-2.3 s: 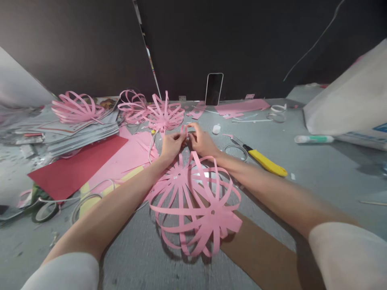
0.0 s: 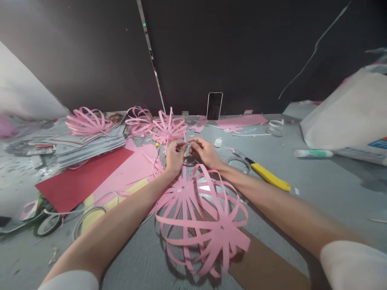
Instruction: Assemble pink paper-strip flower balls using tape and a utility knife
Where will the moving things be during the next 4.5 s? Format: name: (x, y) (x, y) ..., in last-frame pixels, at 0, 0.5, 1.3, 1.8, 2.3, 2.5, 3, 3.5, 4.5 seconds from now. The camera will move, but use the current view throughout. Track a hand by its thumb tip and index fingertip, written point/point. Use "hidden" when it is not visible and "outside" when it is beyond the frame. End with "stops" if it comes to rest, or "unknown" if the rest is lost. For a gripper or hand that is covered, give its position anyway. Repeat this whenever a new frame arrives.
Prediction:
white tape strip: (189, 143) (188, 145) (187, 149) (193, 153) (194, 157) stops
left hand: (186, 145)/(186, 145) (186, 145)/(183, 144) (187, 150)/(191, 149) (190, 149)/(190, 155) (190, 151)/(188, 160) (189, 151)/(185, 160) (192, 150)/(189, 159) (192, 151)/(187, 160) (190, 150)/(191, 158)
right hand: (192, 142)/(188, 142) (192, 143)/(194, 143) (189, 146)/(191, 146) (190, 145)/(191, 145) (188, 147)/(189, 144) (187, 147)/(188, 147) (190, 145)/(192, 150) (189, 145)/(193, 151) (195, 140)/(199, 144)

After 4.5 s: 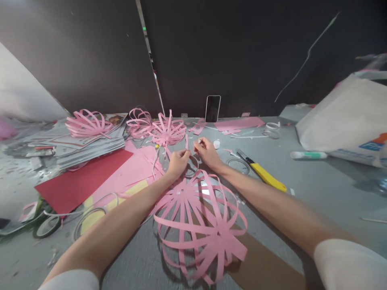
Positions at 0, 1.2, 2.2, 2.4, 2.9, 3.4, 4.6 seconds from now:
right hand: (194, 142)/(197, 146) (193, 143)/(192, 149) (193, 142)/(196, 154) (195, 141)/(199, 157) (190, 147)/(189, 148) (193, 142)/(193, 154) (189, 147)/(196, 151)

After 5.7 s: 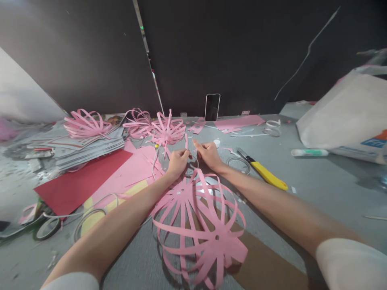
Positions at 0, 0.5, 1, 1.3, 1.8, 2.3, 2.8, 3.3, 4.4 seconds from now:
white tape strip: (195, 159) (195, 157) (194, 157) (195, 157) (195, 157) (195, 157) (195, 158) (195, 157) (197, 150)
right hand: (195, 140)/(200, 157) (190, 145)/(193, 149) (190, 146)/(191, 147) (190, 146)/(191, 148) (190, 145)/(191, 149) (193, 142)/(201, 156) (196, 141)/(195, 148) (196, 143)/(201, 148) (200, 146)/(197, 141)

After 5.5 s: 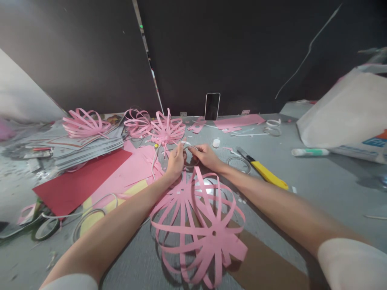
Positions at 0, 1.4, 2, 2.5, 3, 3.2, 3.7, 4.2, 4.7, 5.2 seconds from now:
white tape strip: (187, 143) (190, 137) (193, 136) (200, 134) (186, 145) (182, 148) (192, 138) (190, 142) stops
left hand: (183, 141)/(189, 152) (192, 153)/(186, 143) (190, 151)/(189, 149) (189, 155)/(189, 154) (188, 145)/(190, 153) (191, 145)/(190, 152) (188, 146)/(187, 147) (183, 143)/(186, 141) (187, 144)/(182, 149) (187, 144)/(185, 148)
right hand: (189, 146)/(196, 159) (196, 139)/(197, 148) (199, 135)/(194, 144) (207, 134)/(199, 145) (195, 143)/(193, 156) (193, 145)/(192, 158) (203, 134)/(196, 137) (195, 144)/(192, 141) stops

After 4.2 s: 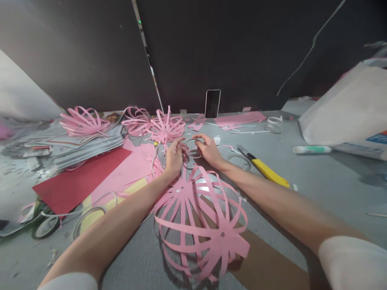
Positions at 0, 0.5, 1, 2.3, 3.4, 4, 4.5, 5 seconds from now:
left hand: (183, 140)/(185, 139) (187, 142)/(182, 147) (187, 142)/(185, 145) (185, 142)/(183, 142) (186, 141)/(184, 143) stops
right hand: (195, 142)/(192, 139) (196, 142)/(193, 140) (197, 142)/(193, 140) (197, 144)/(191, 142) (195, 144)/(189, 145) (191, 143)/(188, 145) (192, 139)/(191, 145) (190, 142)/(192, 149)

